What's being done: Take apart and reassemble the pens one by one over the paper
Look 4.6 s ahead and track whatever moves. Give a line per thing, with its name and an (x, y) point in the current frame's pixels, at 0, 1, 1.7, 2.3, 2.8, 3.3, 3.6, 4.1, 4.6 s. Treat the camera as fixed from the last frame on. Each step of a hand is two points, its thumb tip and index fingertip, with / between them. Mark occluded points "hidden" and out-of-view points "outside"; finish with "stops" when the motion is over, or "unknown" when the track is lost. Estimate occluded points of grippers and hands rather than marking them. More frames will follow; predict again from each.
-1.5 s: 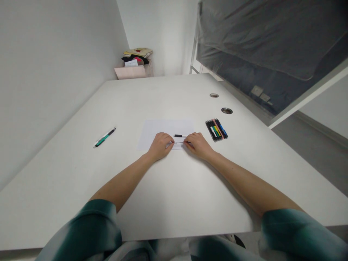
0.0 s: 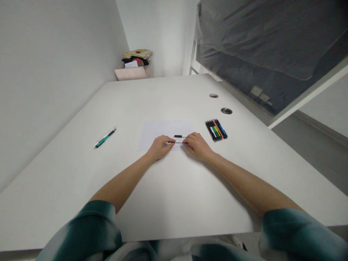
thin pen ink refill: (180, 143) (179, 144) (169, 138) (167, 137) (166, 137) (169, 139) hidden hidden hidden
left hand: (173, 144)/(176, 143) (176, 146)/(178, 145) (164, 139)/(165, 139) (162, 138)/(163, 138) (161, 137)/(163, 138) (170, 141)/(171, 141) (171, 142)/(174, 139) (172, 143)/(172, 142) (170, 143)/(172, 142)
right hand: (185, 144)/(183, 145) (183, 145)/(180, 148) (189, 140)/(186, 136) (192, 138)/(189, 138) (193, 138)/(189, 138) (186, 142)/(183, 140) stops

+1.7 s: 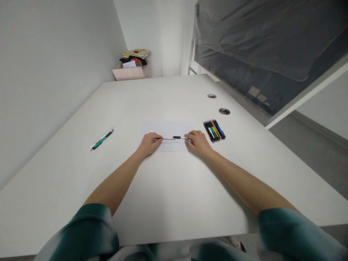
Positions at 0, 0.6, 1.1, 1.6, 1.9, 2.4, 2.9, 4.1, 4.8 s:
left hand: (162, 140)/(163, 140) (160, 139)/(161, 139) (159, 138)/(161, 138) (168, 142)/(169, 142) stops
right hand: (187, 140)/(184, 137) (190, 139)/(187, 139) (191, 139)/(187, 139) (184, 143)/(181, 140) stops

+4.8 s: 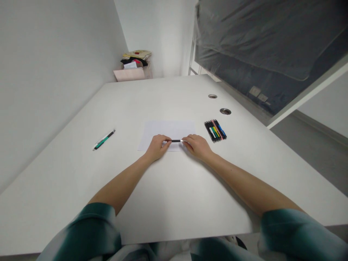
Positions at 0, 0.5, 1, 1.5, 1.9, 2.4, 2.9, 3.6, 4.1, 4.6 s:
white pen with black grip: (182, 141) (181, 141) (179, 136) (182, 135) (198, 133) (203, 134) (203, 134) (192, 143) (183, 140) (181, 140)
small pen tip cone: (170, 141) (169, 140) (174, 137) (180, 134) (184, 132) (193, 137) (193, 138) (177, 143) hidden hidden
right hand: (184, 143)/(181, 141) (184, 143)/(181, 142) (195, 131)/(189, 133) (196, 126)/(189, 132) (192, 131)/(190, 133) (194, 135)/(198, 139) (195, 136)/(198, 140) (183, 144)/(180, 143) (203, 126)/(184, 140) (196, 130)/(187, 138)

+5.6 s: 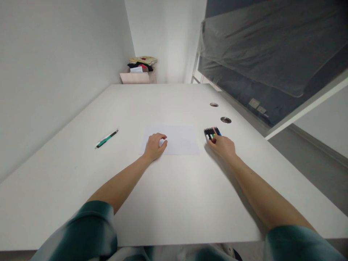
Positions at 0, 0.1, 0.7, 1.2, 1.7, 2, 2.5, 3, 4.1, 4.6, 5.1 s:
green pen with black grip: (107, 139) (107, 139) (107, 139) (107, 139) (107, 139) (107, 139) (107, 139) (107, 139) (108, 138) (116, 139) (129, 140)
slim white pen: (104, 138) (104, 138) (104, 138) (104, 138) (104, 138) (104, 138) (104, 138) (104, 138) hidden hidden (129, 136)
left hand: (165, 141)/(167, 139) (165, 142)/(166, 139) (166, 142)/(166, 141) (165, 142)/(166, 141) (165, 144)/(164, 140) (165, 145)/(163, 140) (164, 149)/(163, 140) (163, 149)/(162, 141) (110, 138)/(108, 136) (119, 138)/(118, 137) (131, 139)/(129, 141)
right hand: (210, 141)/(212, 145) (209, 141)/(211, 145) (210, 143)/(212, 146) (213, 141)/(213, 143) (195, 143)/(194, 144) (187, 149)/(188, 139) (187, 151)/(187, 141) (187, 151)/(187, 141) (189, 148)/(188, 142) stops

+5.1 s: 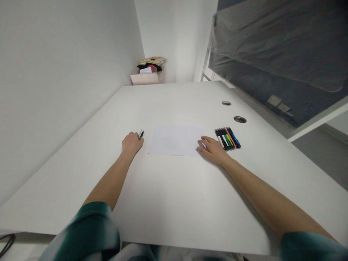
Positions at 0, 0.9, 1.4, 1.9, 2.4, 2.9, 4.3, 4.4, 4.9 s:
green pen with black grip: (139, 139) (174, 136) (179, 140) (187, 140) stops
left hand: (141, 138)/(139, 140) (173, 134)/(170, 136) (179, 137)/(177, 140) (174, 139)/(173, 138) (174, 140)/(171, 139) stops
right hand: (198, 148)/(197, 143) (193, 150)/(188, 144) (192, 148)/(191, 145) (200, 142)/(200, 141) stops

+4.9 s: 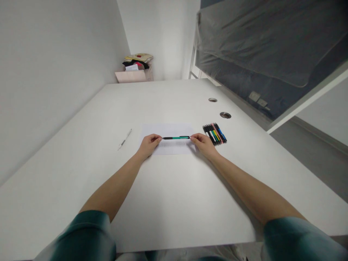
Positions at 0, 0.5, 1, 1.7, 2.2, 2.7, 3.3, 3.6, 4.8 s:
green pen with black grip: (176, 138) (175, 138) (176, 138) (176, 139) (176, 139) (176, 139) (175, 139) (176, 139) (178, 146)
left hand: (163, 139)/(161, 140) (162, 138)/(161, 141) (162, 139)/(161, 141) (161, 139)/(161, 142) (162, 138)/(161, 143) (162, 138)/(161, 143) (162, 137)/(161, 144) (162, 137)/(160, 143) (165, 140)/(164, 147)
right hand: (190, 138)/(190, 140) (189, 138)/(190, 141) (190, 138)/(191, 141) (190, 138)/(191, 142) (189, 137)/(192, 143) (189, 137)/(191, 143) (189, 136)/(191, 144) (189, 136)/(191, 143) (182, 148)/(185, 152)

